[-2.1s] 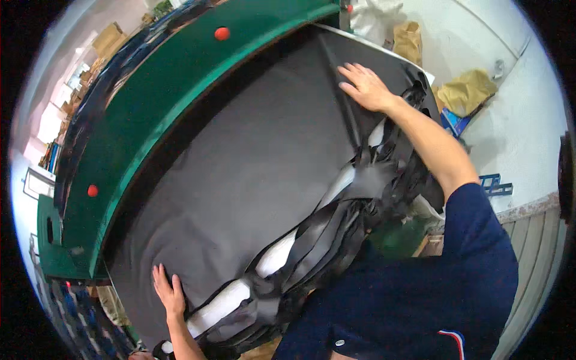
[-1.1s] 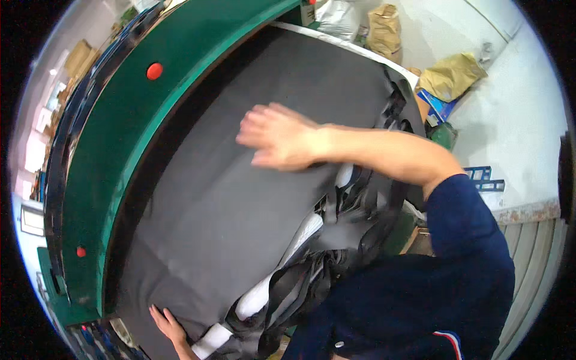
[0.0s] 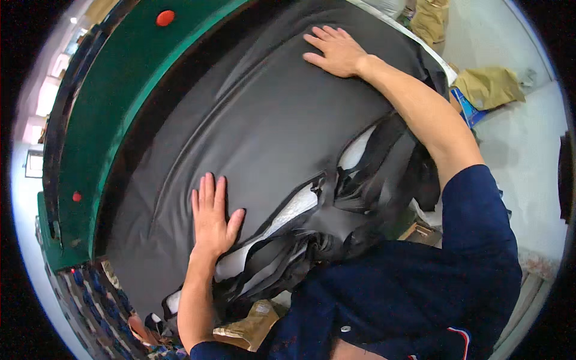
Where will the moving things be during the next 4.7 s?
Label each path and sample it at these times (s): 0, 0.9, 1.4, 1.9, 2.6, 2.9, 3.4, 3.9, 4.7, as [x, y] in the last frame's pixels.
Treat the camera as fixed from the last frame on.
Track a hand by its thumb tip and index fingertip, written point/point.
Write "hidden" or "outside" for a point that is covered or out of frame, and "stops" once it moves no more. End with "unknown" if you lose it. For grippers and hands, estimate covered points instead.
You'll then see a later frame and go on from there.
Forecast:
black leather sheet: [265, 148] [201, 209] [196, 212] [237, 173] [214, 174] [205, 194] [186, 215] [189, 201] [243, 138]
left hand: [242, 211]/[221, 177] [139, 226]/[127, 221] [166, 183]/[147, 172] [167, 199]/[146, 184] [169, 198]/[148, 183] [174, 185]/[152, 172] [145, 181]/[135, 166] [113, 210]/[109, 208] [164, 221]/[147, 201]
right hand: [309, 56]/[310, 34] [282, 94]/[265, 74] [295, 89]/[278, 67] [202, 163]/[189, 142] [229, 57]/[231, 43] [212, 63]/[214, 45] [180, 160]/[171, 141] [180, 165]/[169, 145] [215, 47]/[216, 31]

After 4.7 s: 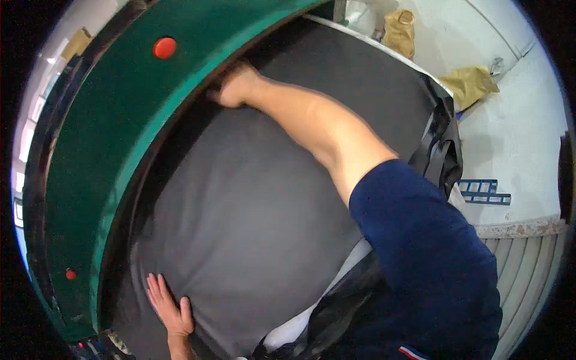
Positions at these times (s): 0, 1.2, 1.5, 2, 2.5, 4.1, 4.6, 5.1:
black leather sheet: [261, 193] [269, 201] [265, 218] [235, 231] [229, 227] [252, 186] stops
cutting die with three blue crossbars: hidden hidden hidden hidden hidden [34, 160] [377, 89] [370, 118]
left hand: [184, 297]/[157, 276] [172, 287]/[152, 269] [197, 259]/[172, 247] [196, 265]/[168, 259] [205, 251]/[176, 242] [196, 260]/[167, 253] [194, 255]/[167, 247] [180, 267]/[159, 257]
right hand: [212, 91]/[209, 73] [296, 69]/[294, 50] [316, 67]/[306, 51] [312, 57]/[303, 45] [222, 63]/[213, 49] unknown

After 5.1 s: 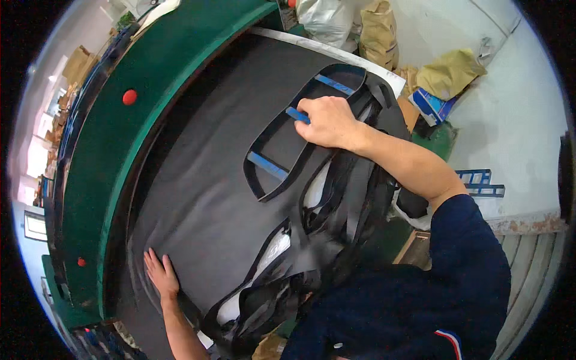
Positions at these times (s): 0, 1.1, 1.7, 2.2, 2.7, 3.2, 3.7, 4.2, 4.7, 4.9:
black leather sheet: [229, 184] [240, 166] [244, 161] [241, 162] stops
left hand: [165, 257]/[150, 249] [278, 202]/[234, 177] [273, 200]/[235, 176] [276, 199]/[237, 173] [280, 199]/[238, 173] [283, 206]/[243, 178] [280, 212]/[238, 185] [270, 217]/[228, 187] [275, 211]/[235, 181] [276, 211]/[239, 181]
right hand: [300, 122]/[306, 117] [385, 110]/[386, 86] [386, 114]/[384, 121] [398, 112]/[397, 101] [361, 82]/[351, 63] [372, 85]/[360, 70] [379, 91]/[359, 72] [379, 92]/[364, 66] [380, 93]/[363, 80] [380, 90]/[364, 79]

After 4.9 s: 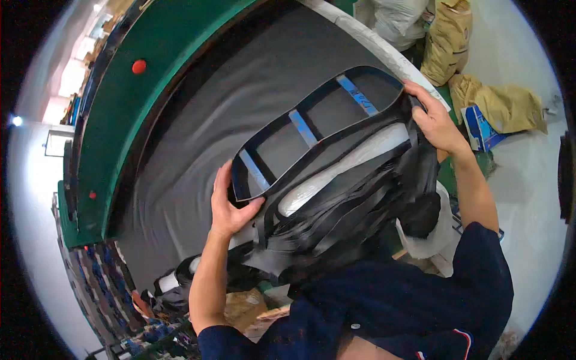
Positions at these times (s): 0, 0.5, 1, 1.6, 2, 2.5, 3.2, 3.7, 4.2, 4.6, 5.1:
black leather sheet: [225, 148] [225, 148] [225, 148] [225, 148] [225, 148] [225, 148] [197, 203] [192, 220] [211, 231] [238, 227] [226, 232]
large white cutting board: [301, 193] [301, 193] [301, 193] [301, 193] [301, 193] [301, 193] [227, 253] [228, 254] [233, 254] [237, 243] [238, 235]
left hand: [259, 199]/[232, 161] [260, 201]/[232, 163] [260, 201]/[231, 162] [262, 194]/[235, 157] [207, 214]/[190, 196] [184, 289]/[179, 285] [184, 299]/[180, 293] [191, 304]/[187, 299] [205, 303]/[201, 299] [212, 292]/[206, 288] [215, 290]/[208, 287]
right hand: [417, 108]/[404, 88] [419, 110]/[405, 89] [419, 110]/[405, 90] [418, 102]/[407, 85] [410, 190]/[411, 175] [247, 281]/[236, 279] [248, 275]/[244, 272] [249, 278]/[245, 276] [266, 271]/[259, 271] [269, 259]/[264, 259] [266, 255]/[266, 255]

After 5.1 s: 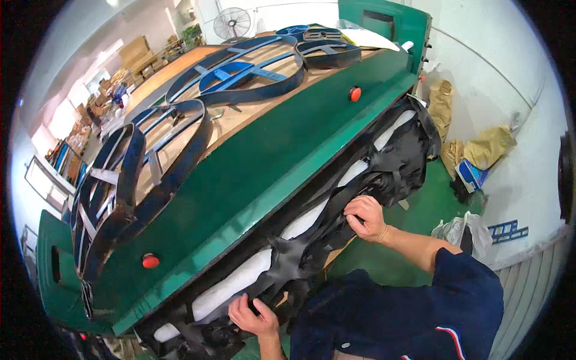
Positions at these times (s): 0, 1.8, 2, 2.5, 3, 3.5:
black leather sheet: [292, 211] [323, 201] [321, 196] [282, 235] stops
left hand: [254, 301]/[244, 297] [250, 300]/[244, 301] [244, 297]/[238, 297] [248, 291]/[236, 286] [175, 271]/[171, 271] [173, 260]/[172, 262]
right hand: [348, 217]/[349, 215] [346, 227]/[346, 224] [343, 219]/[345, 217] [354, 211]/[353, 206] [361, 88]/[360, 95] [356, 94]/[358, 100]

